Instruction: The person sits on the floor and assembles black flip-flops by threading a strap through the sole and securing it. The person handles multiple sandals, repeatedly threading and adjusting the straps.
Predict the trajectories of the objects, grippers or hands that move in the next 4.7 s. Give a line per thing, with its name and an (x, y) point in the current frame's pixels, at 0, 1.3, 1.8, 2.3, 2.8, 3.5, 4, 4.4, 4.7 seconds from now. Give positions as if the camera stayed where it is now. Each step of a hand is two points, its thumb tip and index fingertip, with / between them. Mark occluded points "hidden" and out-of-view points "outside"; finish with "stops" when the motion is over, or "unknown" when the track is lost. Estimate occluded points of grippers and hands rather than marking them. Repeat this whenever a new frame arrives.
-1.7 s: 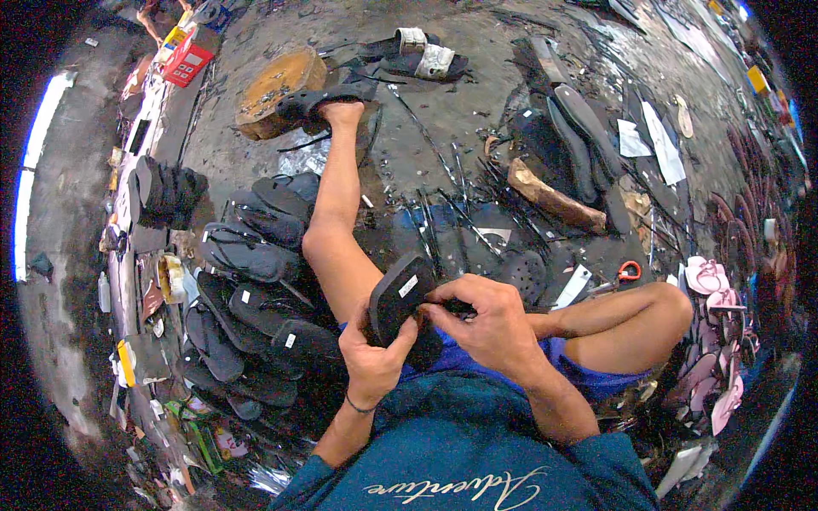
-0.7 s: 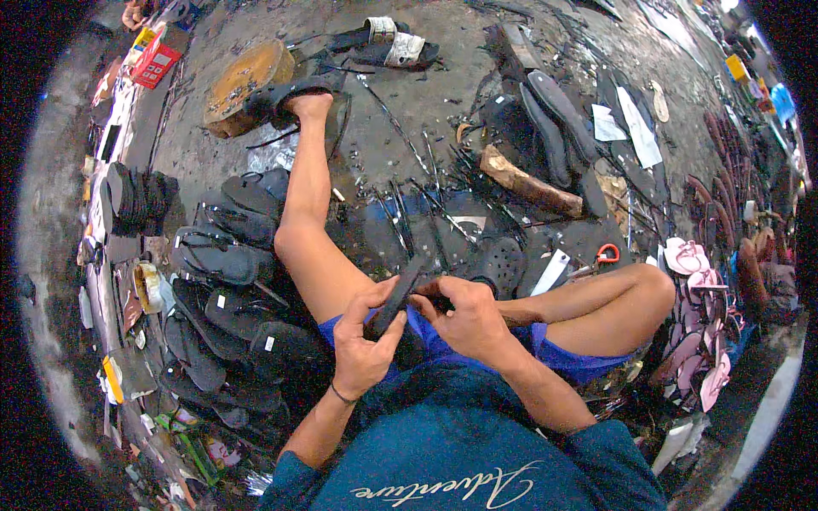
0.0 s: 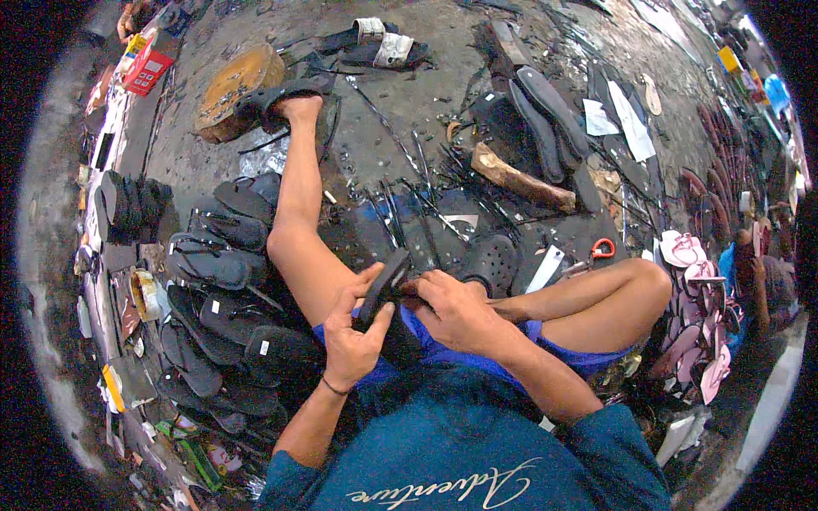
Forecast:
black flip-flop sole: (386, 296) (449, 321) (411, 267) (371, 222) (377, 227) (393, 224) (395, 226) (402, 248) (380, 273)
black flip-flop strap: (412, 294) hidden (440, 221) (417, 185) (423, 191) (426, 218) (439, 218) (457, 213) (496, 239)
left hand: (386, 305)/(383, 280) (419, 326)/(434, 305) (420, 320)/(403, 301) (395, 284)/(382, 261) (405, 290)/(390, 268) (405, 282)/(378, 261) (393, 287)/(391, 262) (393, 310)/(380, 271) (336, 319)/(324, 283)
right hand: (417, 311)/(407, 286) (464, 337)/(462, 314) (443, 246)/(442, 237) (424, 282)/(430, 274) (422, 282)/(432, 267) (411, 277)/(413, 264) (417, 281)/(414, 272) (467, 248)/(486, 206) (548, 207)/(531, 198)

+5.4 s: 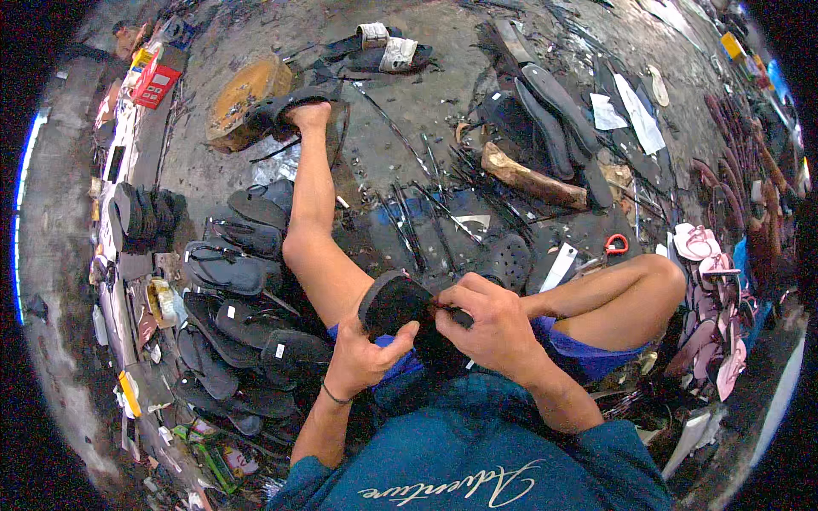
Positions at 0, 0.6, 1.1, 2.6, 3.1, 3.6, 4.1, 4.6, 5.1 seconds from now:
black flip-flop sole: (403, 313) (422, 320) (425, 314) (424, 312) (433, 304) (465, 290) (469, 291) (471, 282) (408, 245)
black flip-flop strap: (454, 313) (460, 309) (458, 309) (455, 307) (464, 293) (480, 234) (479, 235) (474, 229) (399, 203)
left hand: (415, 328)/(407, 295) (421, 333)/(416, 297) (423, 329)/(420, 293) (419, 328)/(415, 293) (437, 328)/(439, 296) (412, 344)/(417, 318) (427, 326)/(420, 303) (465, 309)/(426, 259) (394, 263)/(383, 230)
right hand: (437, 316)/(439, 300) (445, 319)/(451, 301) (441, 320)/(446, 302) (444, 314)/(446, 298) (445, 296)/(452, 277) (497, 227)/(495, 212) (492, 229)/(485, 218) (484, 218)/(479, 197) (431, 271)/(421, 269)

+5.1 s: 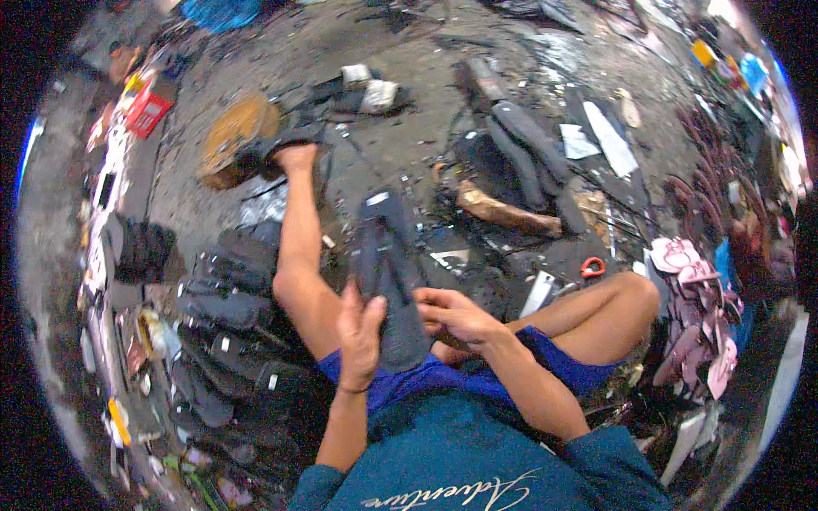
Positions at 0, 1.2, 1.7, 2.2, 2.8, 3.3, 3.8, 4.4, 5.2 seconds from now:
black flip-flop sole: (390, 281) (211, 376) stops
black flip-flop sole with round sticker: (518, 164) (335, 357) (333, 365) (333, 365) (333, 365) (333, 365) (330, 342) (366, 330) (402, 335)
black flip-flop strap: hidden (446, 214) (315, 263) (339, 258) (375, 305) (359, 299) (364, 324) (395, 340) (427, 338)
left hand: (378, 299)/(367, 268) (319, 348)/(283, 332) (283, 248)/(269, 234) (306, 254)/(296, 240) (338, 267)/(331, 251) (345, 316)/(340, 296) (333, 340)/(302, 318) (374, 357)/(356, 336) (409, 359)/(397, 337)
right hand: (413, 305)/(403, 303) (452, 232)/(456, 229) (350, 250)/(356, 252) (364, 260)/(361, 251) (383, 307)/(377, 306) (374, 309)/(372, 292) (363, 330)/(365, 318) (384, 343)/(387, 330) (424, 349)/(424, 336)

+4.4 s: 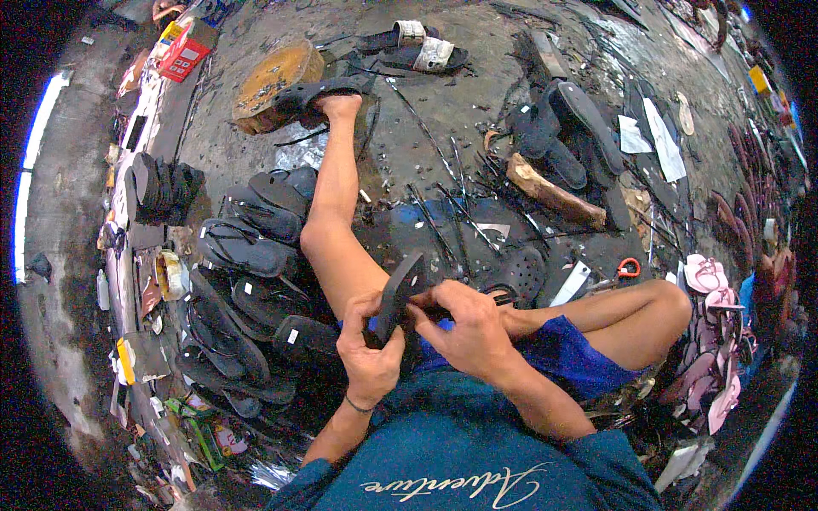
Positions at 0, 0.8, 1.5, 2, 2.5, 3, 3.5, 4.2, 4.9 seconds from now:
black flip-flop sole with round sticker: (400, 296) (438, 308) (490, 337) (440, 269) (408, 293) (382, 219) (391, 220) (403, 219) (435, 282)
black flip-flop strap: (428, 310) (461, 313) (466, 287) (469, 267) (488, 257) (413, 184) (436, 166) (442, 171) (485, 273)
left hand: (402, 325)/(388, 301) (438, 333)/(431, 308) (460, 348)/(475, 333) (430, 316)/(423, 291) (363, 343)/(364, 318) (411, 273)/(396, 247) (419, 286)/(414, 264) (426, 285)/(422, 263) (397, 342)/(392, 300)
right hand: (416, 312)/(421, 299) (456, 324)/(457, 310) (507, 366)/(492, 326) (473, 284)/(475, 271) (515, 248)/(520, 240) (450, 289)/(454, 285) (450, 274)/(469, 266) (447, 284)/(463, 284) (493, 246)/(488, 232)

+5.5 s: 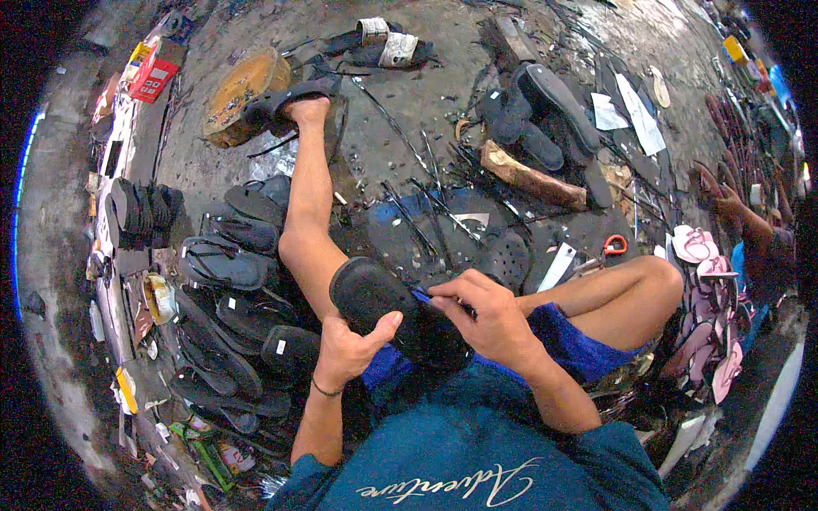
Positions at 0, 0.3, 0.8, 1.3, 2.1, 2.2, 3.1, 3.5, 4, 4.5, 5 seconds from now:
black flip-flop sole with round sticker: (390, 307) (391, 303) (402, 306) (404, 312) (449, 248) (464, 254) (401, 250) (392, 257) (246, 244) (221, 276) (197, 313)
black flip-flop strap: (435, 299) (427, 300) (442, 311) (446, 313) (463, 187) (460, 189) (384, 202) (384, 201) (316, 232) (242, 271) (177, 310)
black flip-flop sole with white label: (564, 107) (564, 107) (564, 107) (564, 107) (564, 107) (564, 107) (564, 107) (564, 107) (564, 107) (564, 107) (315, 277)
left hand: (401, 318)/(389, 294) (409, 322)/(400, 302) (413, 326)/(404, 293) (419, 326)/(407, 292) (423, 330)/(410, 288) (411, 326)/(417, 300) (421, 275)/(410, 246) (419, 283)/(408, 252) (274, 274)/(227, 254) (220, 308)/(177, 292) (295, 265)/(260, 248)
right hand: (439, 305)/(437, 290) (429, 316)/(431, 304) (429, 314)/(442, 308) (429, 319)/(435, 302) (458, 211)/(483, 174) (456, 202)/(470, 173) (463, 233)/(450, 222) (438, 287)/(433, 284) (419, 169)/(432, 158) (492, 138)/(522, 119) (402, 217)/(402, 208)

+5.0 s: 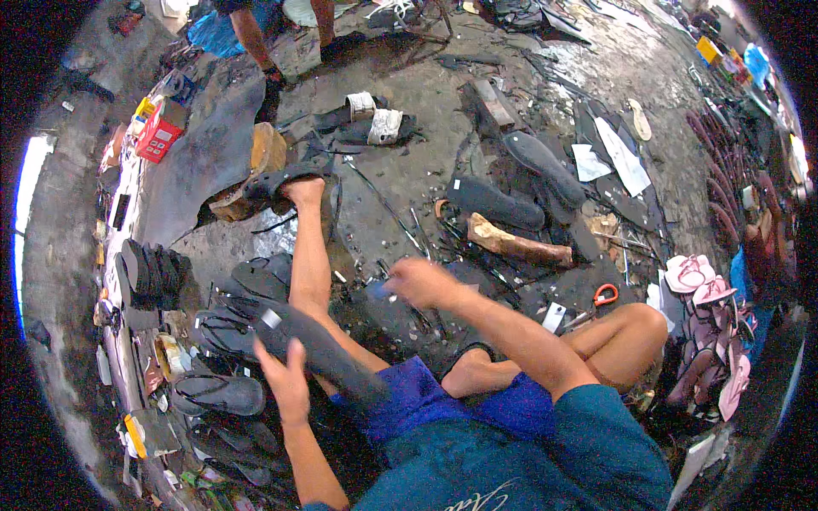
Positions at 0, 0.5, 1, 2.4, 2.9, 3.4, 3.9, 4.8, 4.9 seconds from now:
black flip-flop sole with white label: (320, 354) (350, 397) (350, 397) (350, 397) (354, 394) (365, 369) (389, 364) (396, 366) (405, 368)
black flip-flop strap: hidden (441, 228) (322, 303) (394, 337) (383, 344) (397, 367) (422, 369) stops
left hand: (301, 343)/(268, 327) (369, 316)/(353, 295) (278, 293)/(259, 277) (379, 325)/(374, 315) (348, 372)/(300, 364) (373, 378)/(339, 351) (397, 384)/(382, 366) (399, 388)/(390, 366) (407, 386)/(398, 364)
right hand: (396, 293)/(397, 284) (448, 247)/(456, 241) (399, 298)/(407, 289) (392, 343)/(391, 333) (388, 353)/(385, 345) (388, 375)/(390, 361) (408, 376)/(415, 364) (419, 379)/(421, 367) (425, 378)/(421, 364)

